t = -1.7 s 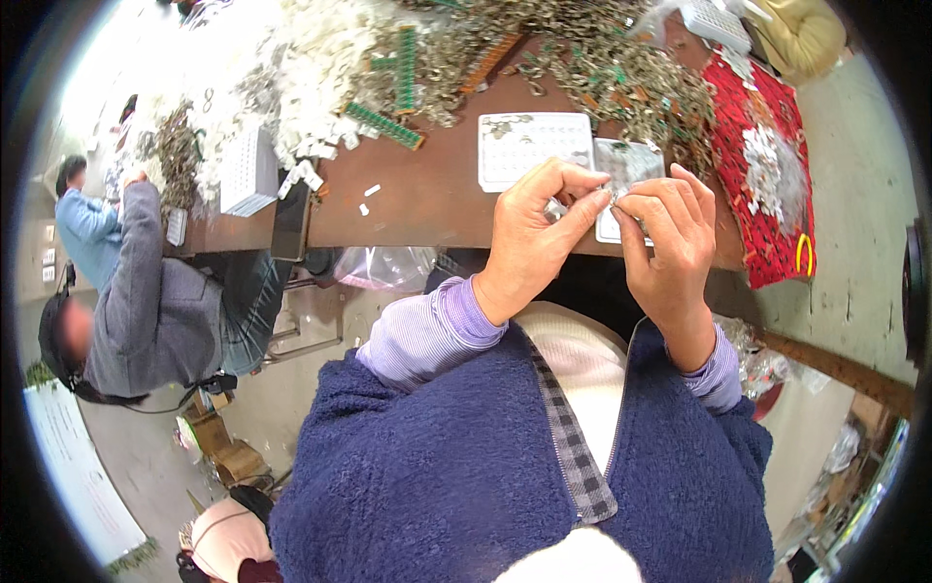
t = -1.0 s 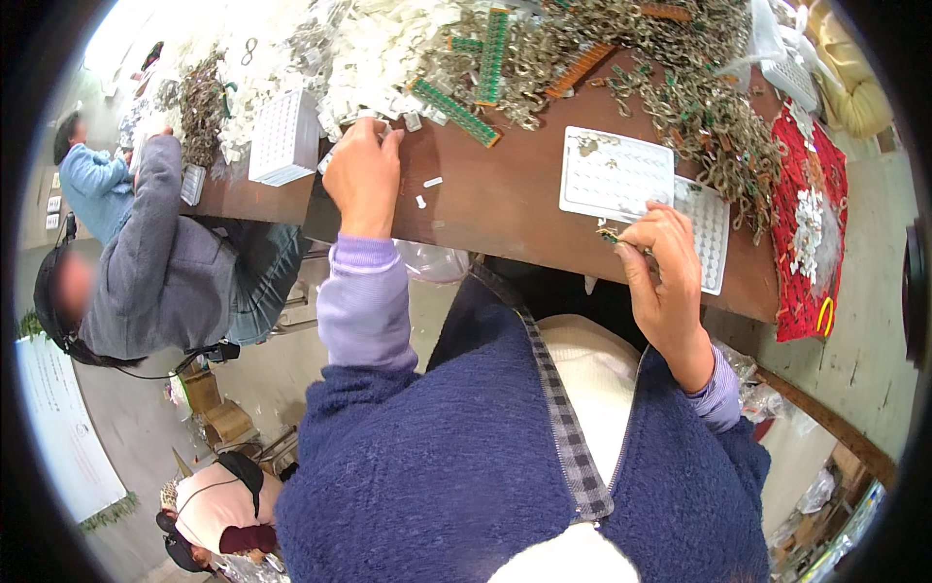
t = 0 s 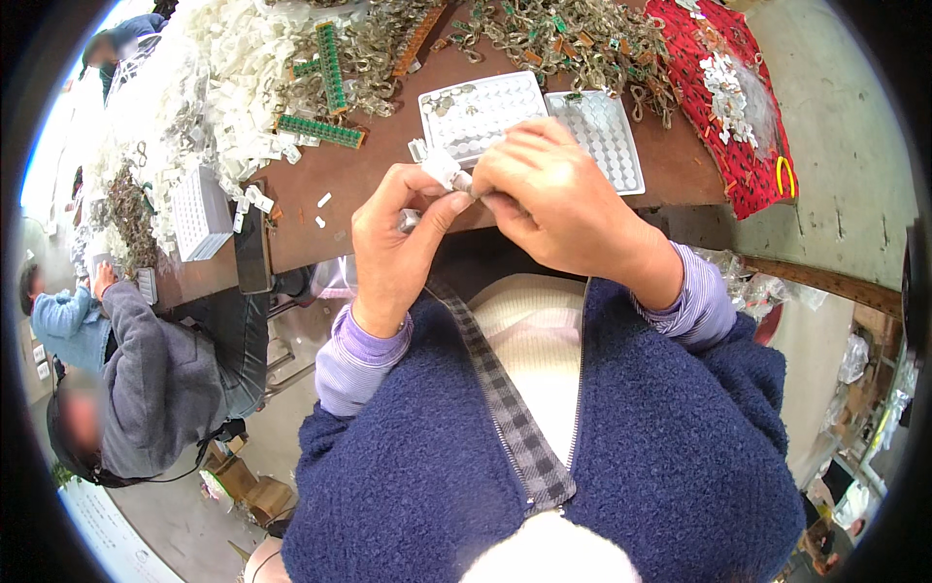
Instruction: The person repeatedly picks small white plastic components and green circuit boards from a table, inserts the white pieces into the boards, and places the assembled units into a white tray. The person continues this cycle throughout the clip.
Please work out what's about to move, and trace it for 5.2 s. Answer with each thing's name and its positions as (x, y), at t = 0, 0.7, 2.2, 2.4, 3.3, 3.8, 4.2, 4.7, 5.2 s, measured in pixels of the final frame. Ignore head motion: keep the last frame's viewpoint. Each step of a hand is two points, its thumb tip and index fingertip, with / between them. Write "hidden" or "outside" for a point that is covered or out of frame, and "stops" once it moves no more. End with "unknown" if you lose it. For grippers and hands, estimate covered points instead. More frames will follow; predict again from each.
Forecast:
wire light bundle with green circuit board: (465, 182) (470, 177) (424, 179) (417, 184) (438, 181) (492, 182) (548, 184) (597, 182) (618, 188)
small white plastic battery case: (443, 171) (432, 138) (400, 129) (398, 130) (416, 130) (476, 150) (561, 138) (594, 154) (622, 126)
left hand: (461, 194)/(447, 177) (435, 159)/(436, 151) (393, 148)/(410, 137) (396, 151)/(407, 141) (423, 154)/(422, 135) (485, 162)/(488, 145) (547, 162)/(557, 154) (585, 155)/(589, 155) (609, 123)/(619, 118)
right hand: (493, 196)/(489, 187) (487, 152)/(491, 125) (455, 102)/(447, 94) (455, 112)/(451, 106) (450, 135)/(439, 119) (514, 152)/(493, 140) (589, 136)/(590, 125) (600, 181)/(628, 177) (714, 136)/(721, 133)

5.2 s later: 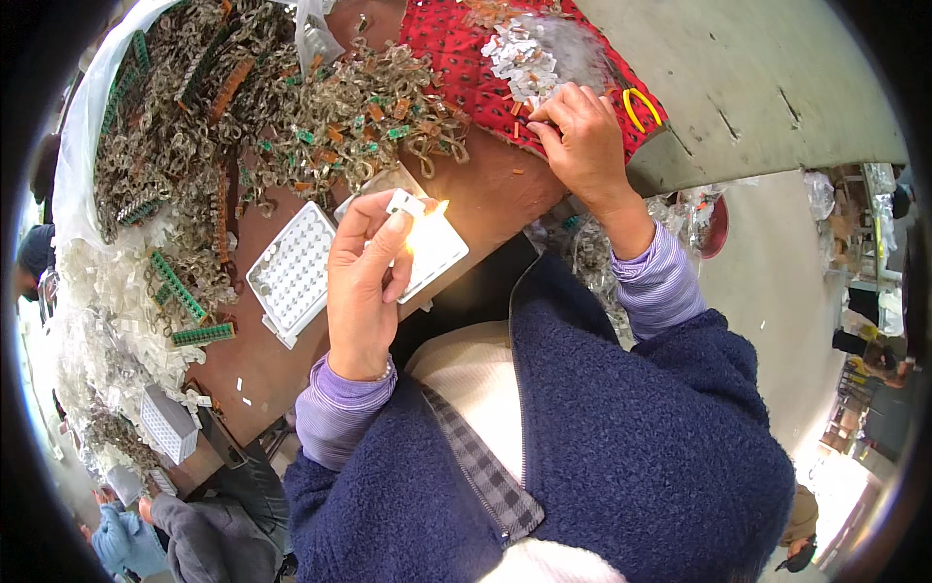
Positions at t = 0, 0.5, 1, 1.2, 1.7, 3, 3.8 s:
wire light bundle with green circuit board: (422, 284) (445, 276) (450, 305) hidden hidden hidden hidden
small white plastic battery case: (406, 206) (429, 240) (436, 258) (394, 257) hidden (300, 356) (303, 379)
wire light bundle with orange circuit board: hidden hidden hidden hidden (458, 109) (346, 301) (318, 345)
left hand: (390, 215)/(401, 197) (416, 244)/(433, 226) (429, 270)/(441, 262) (373, 246)/(402, 249) (408, 219)/(419, 210) (322, 314)/(313, 304) (325, 351)/(304, 337)
right hand: (533, 121)/(539, 112) (447, 234)/(451, 231) (456, 250)/(458, 253) (432, 241)/(435, 232) (472, 116)/(475, 100) (362, 297)/(361, 290) (335, 340)/(327, 335)

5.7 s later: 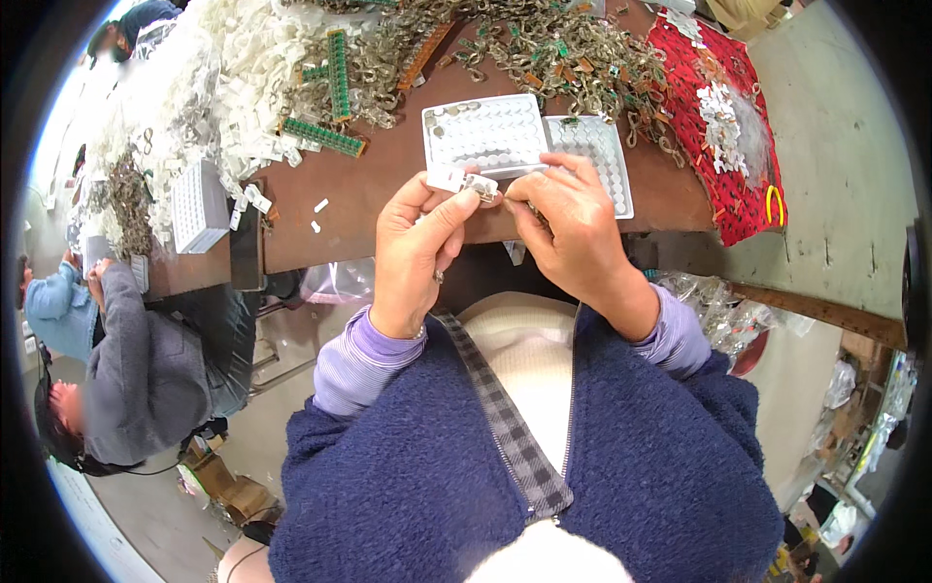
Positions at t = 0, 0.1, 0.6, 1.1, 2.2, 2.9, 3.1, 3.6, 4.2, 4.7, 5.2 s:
small white plastic battery case: (465, 182) (483, 183) (386, 116) (437, 126) (443, 150) (532, 169) (556, 159) (638, 150) (648, 178) (649, 185) (572, 167)
wire light bundle with orange circuit board: (491, 197) (494, 196) (409, 166) (451, 169) (454, 196) (522, 214) (552, 201) (649, 167) (648, 208) (631, 223) (549, 206)
left hand: (473, 195)/(478, 181) (474, 190)/(482, 182) (374, 130)/(398, 123) (436, 150)/(441, 132) (457, 174)/(454, 153) (518, 181)/(532, 169) (546, 172)/(550, 166) (630, 151)/(634, 149) (640, 174)/(647, 166) (634, 184)/(638, 184) (553, 123)/(595, 159)
right hand: (514, 204)/(515, 199) (513, 206)/(515, 196) (485, 107)/(474, 95) (466, 138)/(459, 129) (459, 156)/(457, 142) (547, 161)/(557, 150) (566, 184)/(581, 168) (697, 177)/(711, 164) (711, 177)/(719, 176) (659, 187)/(668, 186) (667, 131)/(673, 126)

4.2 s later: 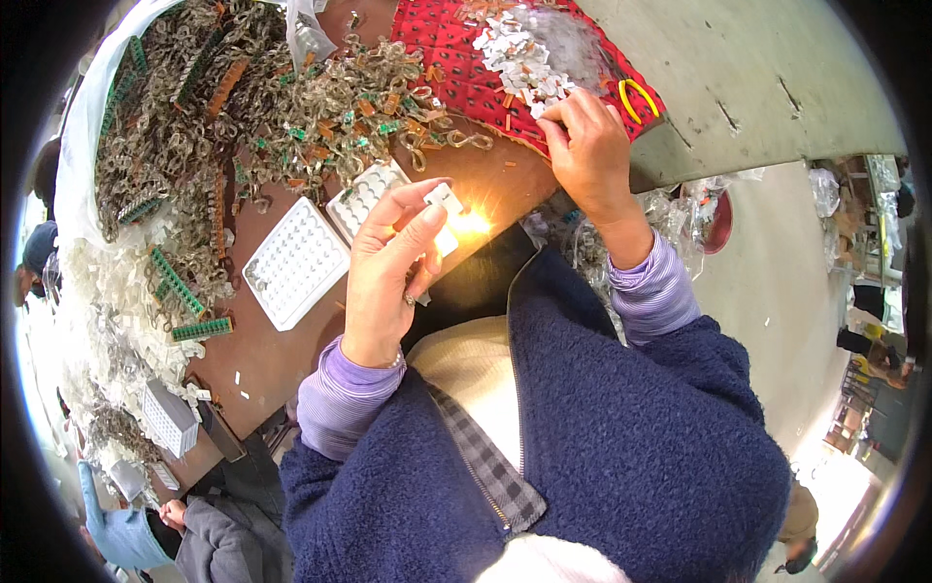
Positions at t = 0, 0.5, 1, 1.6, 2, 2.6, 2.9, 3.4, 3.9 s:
small white plastic battery case: (443, 201) (435, 220) (359, 257) (316, 256) (306, 315) hidden hidden hidden hidden
wire light bundle with orange circuit board: (466, 227) (446, 266) (363, 304) hidden hidden hidden hidden hidden hidden
wire light bundle with green circuit board: hidden hidden (444, 118) (370, 208) (324, 272) (312, 317) (270, 382) (244, 336) (289, 338)
small white plastic battery case: hidden hidden hidden hidden hidden (204, 359) (209, 348) (231, 328) (268, 336)
small white plastic battery case: hidden hidden hidden hidden hidden hidden (228, 330) (238, 298) (238, 298)
left hand: (432, 205)/(445, 180) (424, 227)/(438, 214) (318, 229)/(376, 229) (353, 219)/(339, 197) (316, 289)/(297, 271) (206, 351)/(199, 357) (221, 356)/(206, 354) (238, 346)/(231, 333) (287, 345)/(263, 338)
right hand: (542, 122)/(549, 115) (453, 210)/(455, 208) (454, 119)/(458, 108) (387, 221)/(389, 203) (340, 269)/(335, 269) (323, 308)/(310, 312) (283, 368)/(275, 366) (248, 335)/(247, 331) (291, 339)/(296, 337)

